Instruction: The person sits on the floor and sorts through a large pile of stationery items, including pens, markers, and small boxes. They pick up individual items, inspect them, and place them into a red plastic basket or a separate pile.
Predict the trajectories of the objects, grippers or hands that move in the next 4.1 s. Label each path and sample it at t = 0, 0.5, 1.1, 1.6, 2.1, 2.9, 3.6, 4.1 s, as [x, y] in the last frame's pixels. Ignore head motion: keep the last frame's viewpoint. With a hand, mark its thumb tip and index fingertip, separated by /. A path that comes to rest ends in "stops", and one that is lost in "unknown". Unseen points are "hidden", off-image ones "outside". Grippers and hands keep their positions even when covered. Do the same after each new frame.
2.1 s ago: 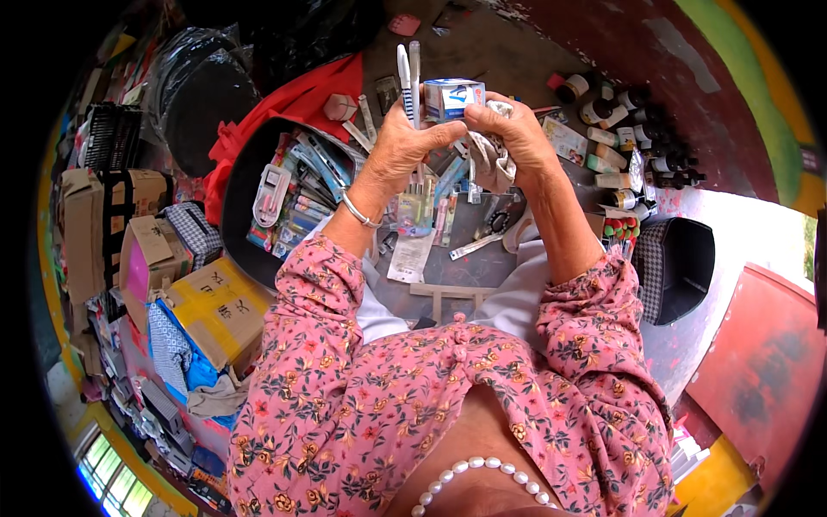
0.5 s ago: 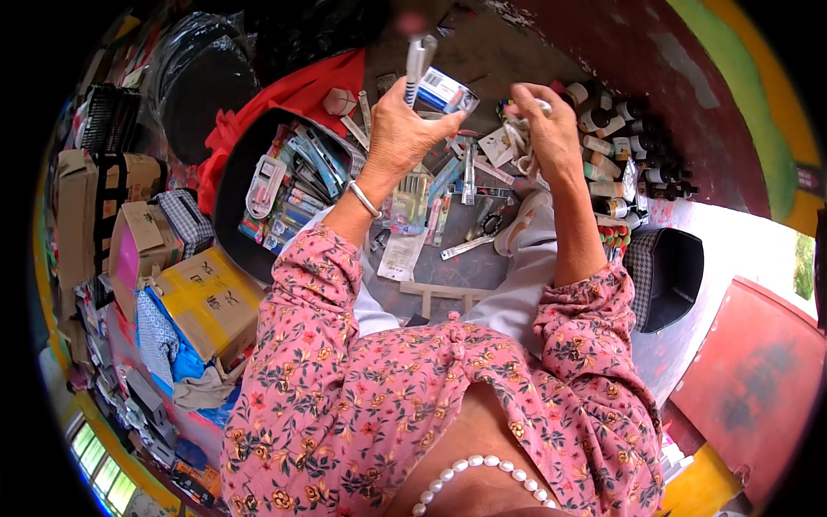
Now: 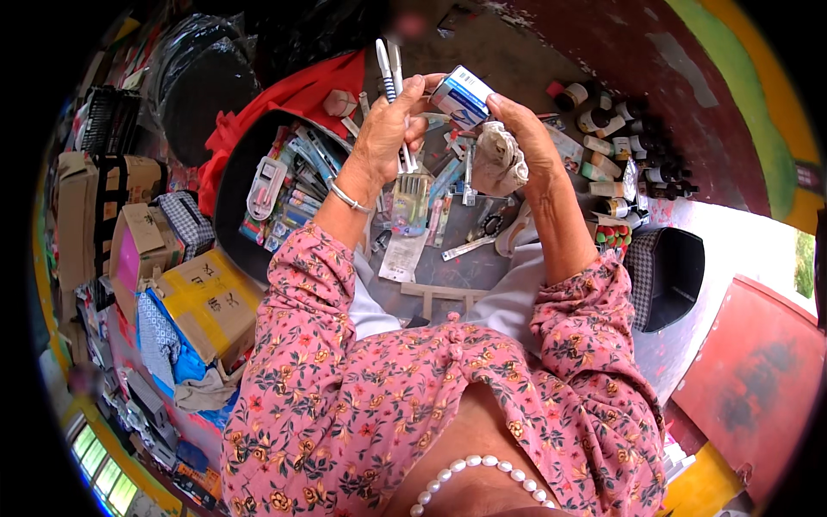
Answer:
small blue and white box: [463, 97] [449, 106] [450, 104] [432, 103] [429, 98] [453, 103] [446, 93] [459, 90]
bunch of white pens: [394, 103] [420, 127] [415, 114] [409, 135] [408, 134] [421, 82] [401, 100] [411, 111]
crumpled off-white rag: [498, 160] [491, 166] [542, 114] [517, 108] [506, 105] [493, 140] [472, 152] [476, 115]
left hand: [424, 80]/[444, 81] [420, 87]/[454, 115] [433, 90]/[459, 102] [405, 85]/[449, 106] [399, 78]/[453, 100] [462, 132]/[443, 70] [443, 118]/[433, 90] [418, 87]/[432, 104]
right hand: [491, 96]/[475, 104] [483, 93]/[460, 109] [561, 70]/[547, 72] [531, 69]/[527, 71] [510, 81]/[515, 74] [466, 135]/[467, 85] [458, 136]/[470, 87] [462, 126]/[488, 92]

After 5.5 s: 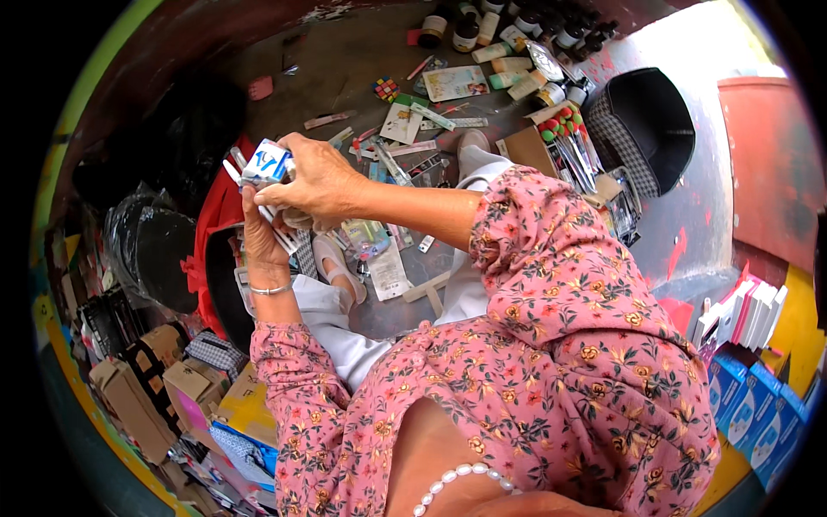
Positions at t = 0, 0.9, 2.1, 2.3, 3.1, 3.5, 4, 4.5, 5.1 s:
small blue and white box: [267, 163] [282, 174] [234, 194] [180, 234] [229, 291] [225, 247] hidden hidden hidden
bunch of white pens: [258, 203] [274, 211] [240, 228] [198, 267] [234, 317] [210, 258] [215, 284] [277, 220] [256, 217]
crumpled off-white rag: [297, 215] [325, 186] [337, 171] [345, 172] [346, 192] [352, 184] [356, 166] [362, 161] hidden
left hand: [245, 183]/[268, 170] [261, 182]/[286, 181] [226, 197]/[237, 194] [177, 246]/[186, 235] [225, 297]/[231, 295] [234, 249]/[219, 258] [213, 268]/[214, 263] [277, 194]/[287, 182] [212, 192]/[214, 188]
right hand: [265, 201]/[286, 150] [296, 191]/[290, 154] [295, 162]/[294, 131] [300, 144]/[303, 146] [303, 171]/[307, 171] [322, 165]/[324, 163] [323, 142]/[325, 144] [324, 138]/[325, 138] [371, 199]/[365, 195]

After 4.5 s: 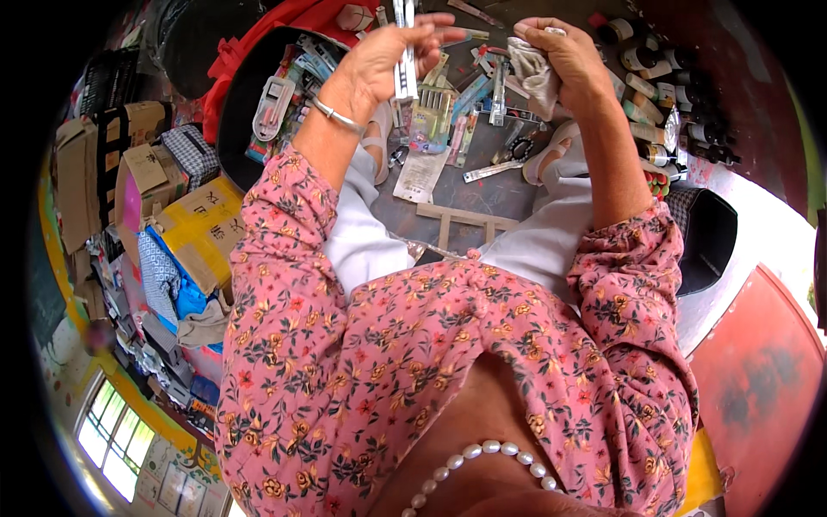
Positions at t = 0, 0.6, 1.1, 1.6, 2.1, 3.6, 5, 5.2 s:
bunch of white pens: [406, 49] [377, 31] [360, 62] [359, 39] [368, 40] [379, 40] [387, 28] [384, 19]
crumpled off-white rag: [534, 72] hidden hidden hidden hidden hidden [493, 56] [475, 61]
yellowish clear pack of pens: [432, 116] [432, 116] [469, 100] [506, 99] stops
light blue packaged ruler: [470, 94] hidden hidden hidden hidden hidden outside outside
left hand: [434, 26]/[448, 26] outside outside [368, 1]/outside [375, 8]/[398, 6] [385, 5]/[404, 6] [401, 6]/outside outside
right hand: [523, 25]/[519, 26] [466, 105]/[460, 97] [456, 128]/[457, 129] [463, 115]/[463, 112] [464, 97]/[470, 96] [474, 149]/[482, 152] [482, 39]/[482, 32] [455, 44]/[458, 36]

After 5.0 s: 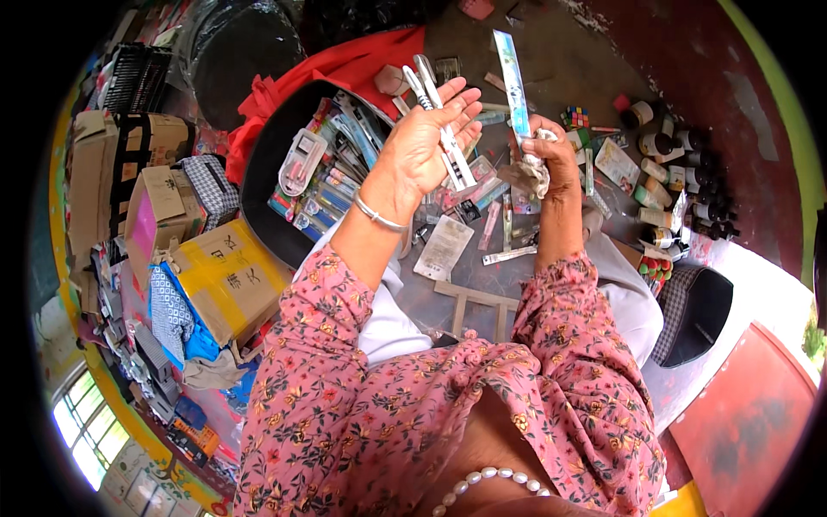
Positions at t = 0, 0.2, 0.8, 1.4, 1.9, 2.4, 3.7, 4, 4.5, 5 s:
bunch of white pens: [439, 123] [439, 115] [457, 160] [438, 142] [459, 143] [460, 149] [470, 152] [469, 151] [471, 156] [487, 171]
crumpled off-white rag: [535, 165] [522, 180] [556, 197] [539, 177] [525, 162] [518, 171] [550, 177] [567, 177] [533, 198] [553, 192]
light blue packaged ruler: [512, 84] [478, 87] hidden hidden [550, 147] stops
pink pen: hidden hidden hidden hidden hidden hidden [531, 185] [531, 185] [508, 189] [571, 144]
left hand: [458, 102]/[463, 86] [457, 97]/[468, 77] [466, 120]/[477, 108] [452, 101]/[466, 101] [468, 117]/[472, 116] [472, 126]/[474, 123] [480, 129]/[484, 127] [479, 130]/[482, 130] [479, 136]/[482, 134] [497, 162]/[497, 160]
right hand: [527, 146]/[527, 138] [507, 159]/[510, 150] [553, 178]/[557, 176] [530, 148]/[526, 144] [495, 176]/[495, 173] [489, 184]/[488, 182] [537, 143]/[537, 142] [535, 157]/[534, 155] [503, 198]/[500, 193] [539, 169]/[537, 175]

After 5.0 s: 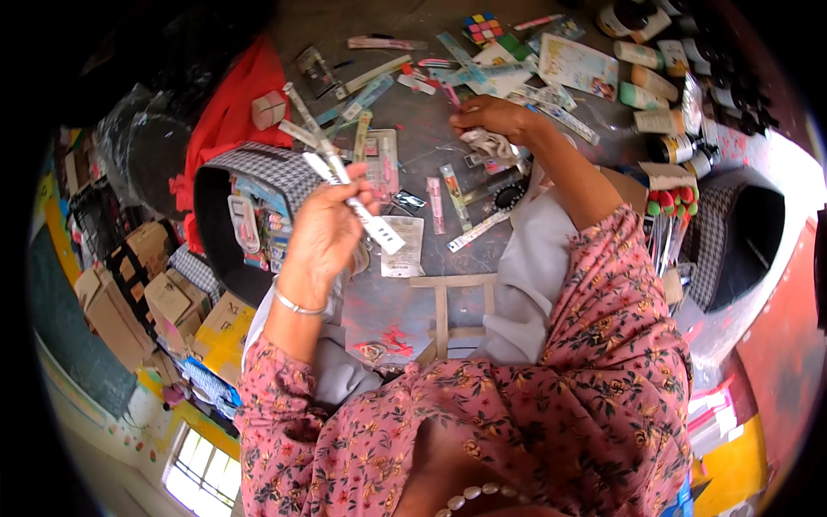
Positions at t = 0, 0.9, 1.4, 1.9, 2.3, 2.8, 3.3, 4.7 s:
bunch of white pens: [351, 196] [404, 214] hidden hidden hidden hidden hidden hidden
crumpled off-white rag: [488, 145] [432, 203] [529, 133] [435, 191] [426, 191] [424, 165] [407, 182] [489, 90]
pink pen: [451, 96] [349, 155] [502, 88] [337, 174] [339, 171] [363, 194] [342, 215] [343, 222]
left hand: [355, 183]/[367, 168] [422, 219]/[422, 207] [436, 255]/[444, 244] [402, 211]/[408, 193] [387, 197]/[401, 210] [398, 214]/[415, 224] [376, 199]/[392, 202] [363, 213]/[382, 218]
right hand: [455, 125]/[459, 132] [379, 187]/[385, 179] [502, 106]/[517, 109] [385, 156]/[392, 172] [370, 168]/[375, 175] [382, 124]/[378, 141] [364, 152]/[365, 159] [448, 110]/[449, 108]

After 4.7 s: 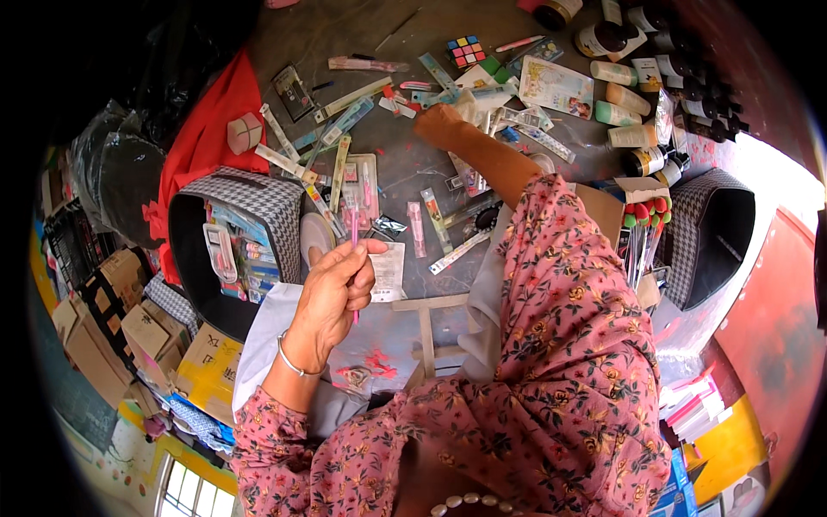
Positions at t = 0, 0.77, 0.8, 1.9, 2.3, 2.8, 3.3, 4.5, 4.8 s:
crumpled off-white rag: [468, 111] [390, 211] [390, 212] [475, 114] [490, 98] [541, 122] [413, 198] [465, 142] [460, 140]
pink pen: [354, 258] [310, 231] [305, 228] [339, 237] [336, 236] [341, 238] [334, 233] [321, 239] [325, 238]
thin dark pen: hidden hidden hidden hidden hidden [490, 117] [342, 217] [324, 233] [327, 232]
white and green notebook: [482, 81] [482, 81] [482, 81] [482, 81] [482, 81] [482, 81] [482, 81] [409, 142] [406, 116]
left hand: [362, 245]/[381, 249] [305, 208]/[321, 202] [306, 206]/[322, 201] [340, 216]/[357, 214] [339, 218]/[356, 217] [343, 218]/[359, 219] [334, 209]/[352, 202] [316, 214]/[331, 209] [319, 216]/[334, 210]
right hand: [427, 132]/[428, 130] [370, 295]/[358, 283] [371, 293]/[352, 282] [488, 73]/[491, 63] [492, 81]/[487, 71] [501, 130]/[497, 124] [384, 275]/[381, 266] [414, 157]/[415, 149] [416, 150]/[414, 143]

